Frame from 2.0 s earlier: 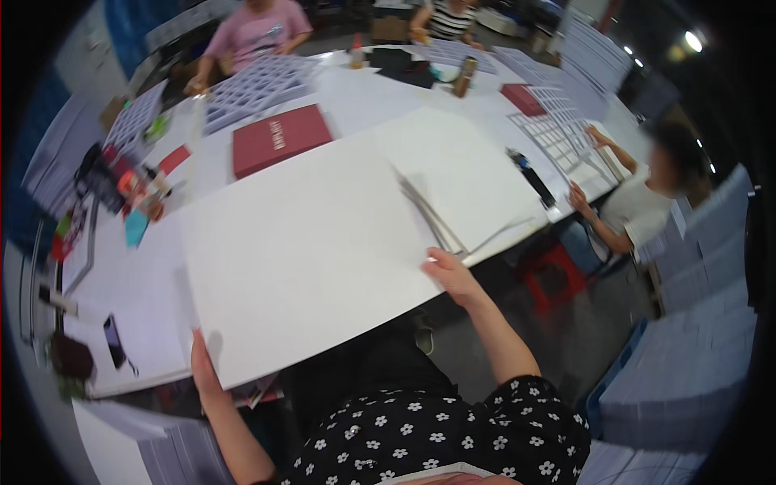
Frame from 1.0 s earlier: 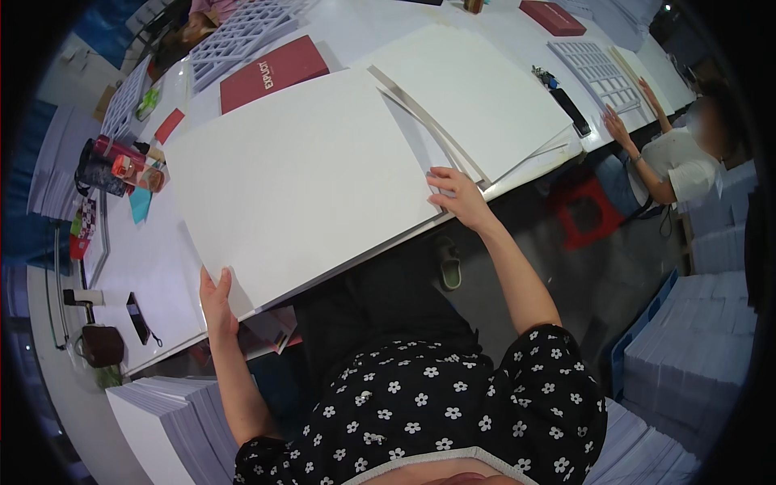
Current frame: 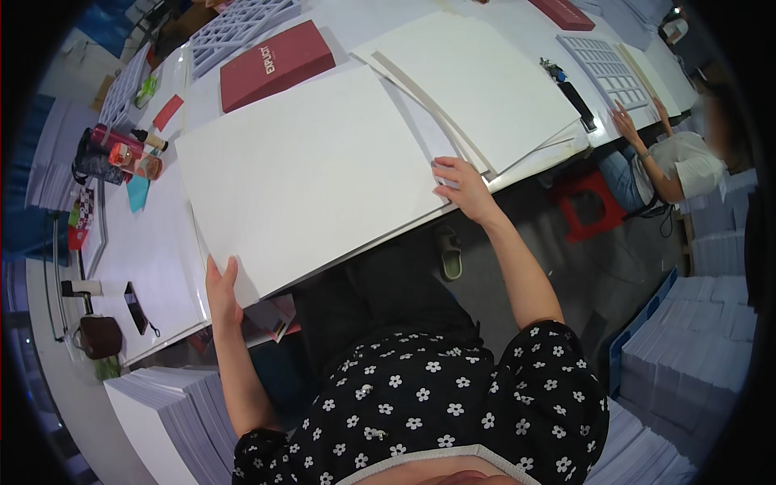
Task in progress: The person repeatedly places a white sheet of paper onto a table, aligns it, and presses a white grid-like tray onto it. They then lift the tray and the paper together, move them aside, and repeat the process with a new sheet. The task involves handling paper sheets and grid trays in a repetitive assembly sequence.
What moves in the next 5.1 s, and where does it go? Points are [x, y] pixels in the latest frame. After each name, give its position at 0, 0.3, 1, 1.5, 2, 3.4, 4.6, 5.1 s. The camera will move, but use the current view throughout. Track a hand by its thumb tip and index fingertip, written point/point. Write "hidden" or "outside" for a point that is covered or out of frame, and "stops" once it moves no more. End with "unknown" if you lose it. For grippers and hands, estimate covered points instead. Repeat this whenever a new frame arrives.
large white paper sheet: [306, 179] [304, 182] [305, 182] [308, 182] [314, 187] [321, 183] stops
left hand: [233, 257]/[224, 240] [234, 257]/[226, 241] [243, 257]/[234, 242] [253, 256]/[231, 235] [250, 254]/[236, 239] [244, 260]/[229, 244] [249, 263]/[237, 240] [251, 261]/[237, 241]
right hand: [436, 191]/[433, 170] [440, 190]/[435, 167] [417, 240]/[398, 213] [422, 236]/[400, 211] [423, 231]/[404, 207] [386, 125]/[401, 123] [366, 103]/[371, 89] [370, 102]/[375, 89]

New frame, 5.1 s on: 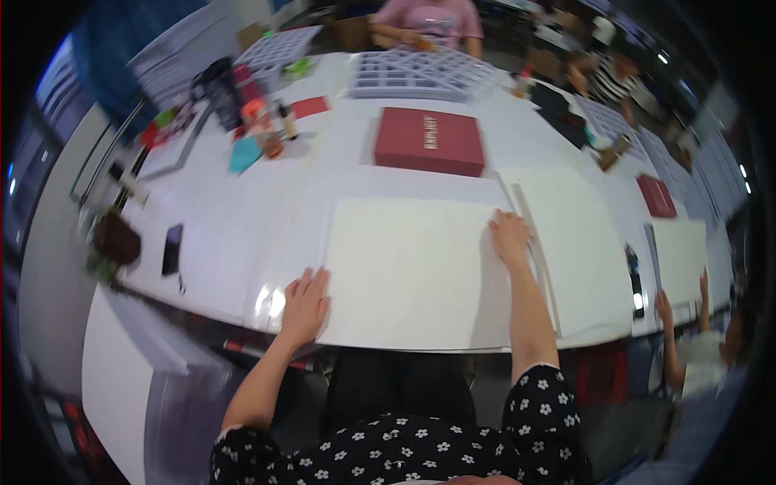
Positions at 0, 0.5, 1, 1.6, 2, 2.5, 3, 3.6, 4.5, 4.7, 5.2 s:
right hand: [492, 224]/[500, 215] [364, 229]/[370, 206] [338, 257]/[339, 229] [458, 311]/[474, 276] [394, 378]/[413, 331] [499, 277]/[521, 253] [578, 265]/[591, 262] [579, 271]/[601, 267] [578, 272]/[589, 274] [579, 271]/[595, 269] [614, 275]/[632, 270]

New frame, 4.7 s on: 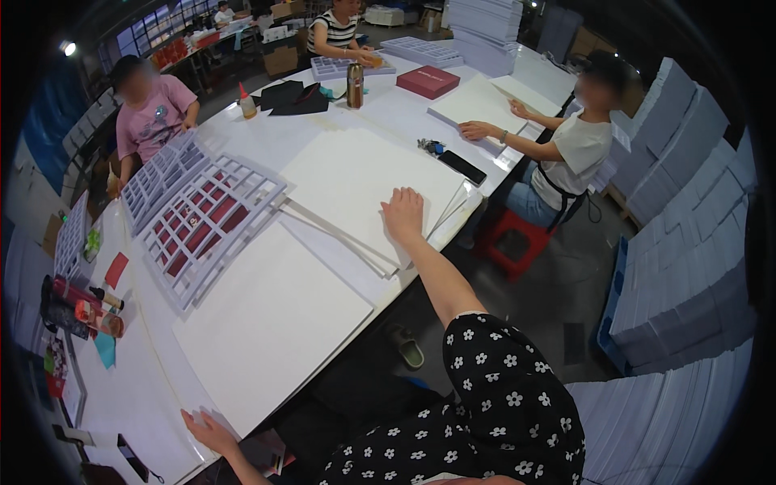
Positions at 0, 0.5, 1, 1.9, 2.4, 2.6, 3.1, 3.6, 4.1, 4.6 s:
white foam grid tray: [209, 223] [209, 223] [209, 223] [209, 223] [209, 223] [209, 223] [208, 214] [208, 268] [251, 321] [254, 319]
left hand: [199, 414]/[180, 410] [202, 412]/[183, 408] [207, 412]/[189, 405] [205, 412]/[188, 410] [212, 405]/[195, 403] stops
right hand: [384, 204]/[397, 189] [422, 175]/[436, 155] [393, 213]/[400, 201] [396, 207]/[402, 202] [349, 208]/[348, 184] [274, 235]/[239, 208] [252, 242]/[218, 224] [274, 309]/[228, 286] [310, 368]/[267, 345] [306, 374]/[270, 349]

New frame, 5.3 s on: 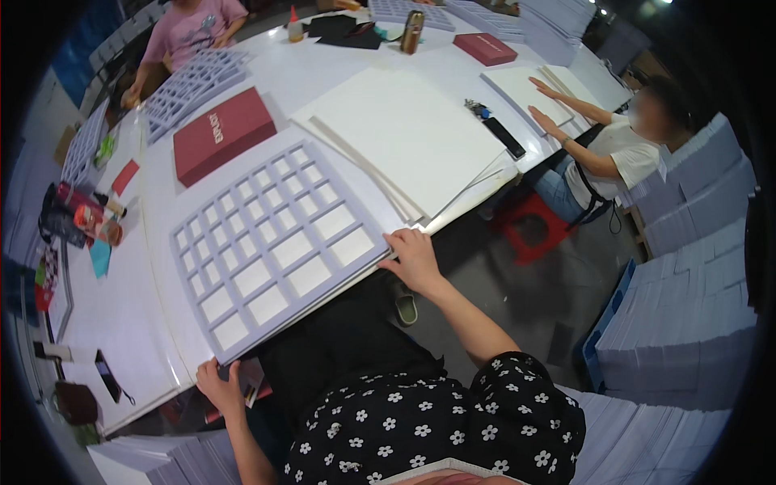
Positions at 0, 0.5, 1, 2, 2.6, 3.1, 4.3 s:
left hand: [234, 364]/[215, 359] [227, 364]/[212, 363] [226, 363]/[214, 368] [185, 339]/[180, 337] [187, 338]/[181, 336] [187, 340]/[181, 338] [154, 336]/[153, 326]
right hand: [383, 265]/[388, 237] [381, 261]/[387, 248] [383, 258]/[390, 250] [413, 214]/[423, 204] [432, 190]/[434, 191] [452, 222]/[469, 209] [445, 202]/[441, 199]

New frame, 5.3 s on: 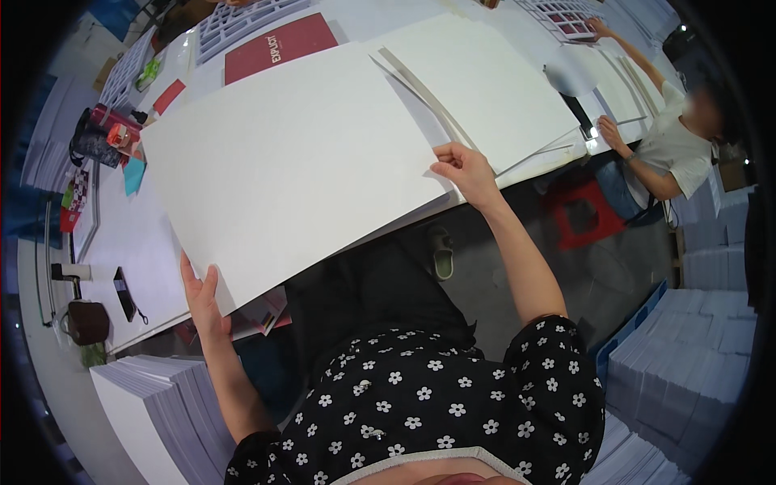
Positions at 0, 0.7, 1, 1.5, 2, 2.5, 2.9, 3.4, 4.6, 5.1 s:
large white paper sheet: [291, 170] [318, 159] [319, 158] [304, 167] [292, 176] [274, 179] [270, 183] [263, 205] [309, 177] [327, 160]
left hand: [214, 266]/[191, 243] [219, 247]/[198, 224] [222, 245]/[201, 222] [227, 246]/[206, 225] [232, 246]/[211, 224] [237, 245]/[217, 222] [239, 245]/[219, 221] [245, 245]/[225, 219] [242, 247]/[228, 226] [237, 251]/[219, 232]
right hand: [434, 167]/[434, 152] [439, 189]/[434, 162] [438, 189]/[435, 163] [442, 194]/[441, 167] [415, 240]/[403, 205] [376, 260]/[363, 226] [377, 256]/[361, 228] [377, 254]/[360, 227] [378, 255]/[377, 217] [404, 169]/[410, 150]

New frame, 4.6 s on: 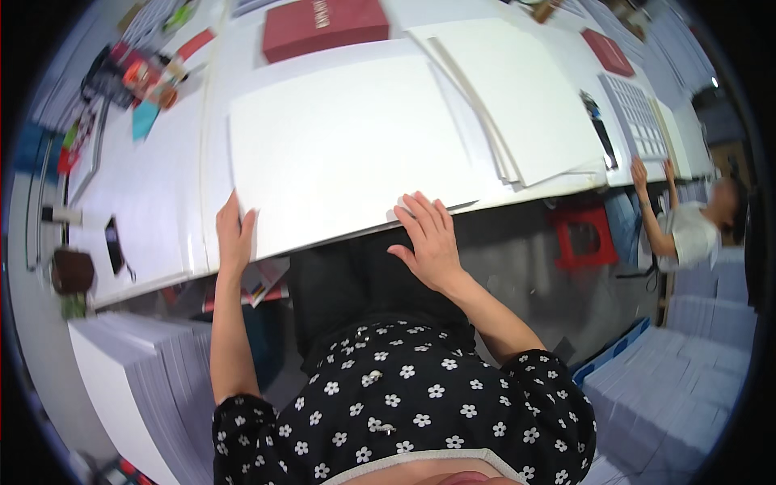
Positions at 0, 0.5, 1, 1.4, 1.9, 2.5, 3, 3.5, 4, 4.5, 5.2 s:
white foam grid tray: [292, 29] [292, 29] [292, 29] [292, 29] [292, 29] [292, 29] [284, 24] [290, 33] [320, 121] [318, 141] [348, 144]
left hand: [250, 213]/[239, 188] [244, 216]/[228, 193] [248, 218]/[232, 191] [255, 218]/[240, 189] [260, 213]/[244, 187] [258, 212]/[242, 187] [255, 212]/[238, 191] [255, 209]/[241, 191] [248, 205]/[241, 190] [235, 205]/[231, 193] [265, 259]/[244, 244]
right hand: [397, 246]/[405, 206] [437, 163]/[446, 145] [408, 83]/[418, 74] [405, 80]/[421, 67] [268, 127]/[271, 100] [281, 160]/[270, 134] [309, 67]/[295, 25] [314, 69]/[301, 34] [394, 192]/[357, 136] [373, 223]/[346, 168] [469, 213]/[480, 186]

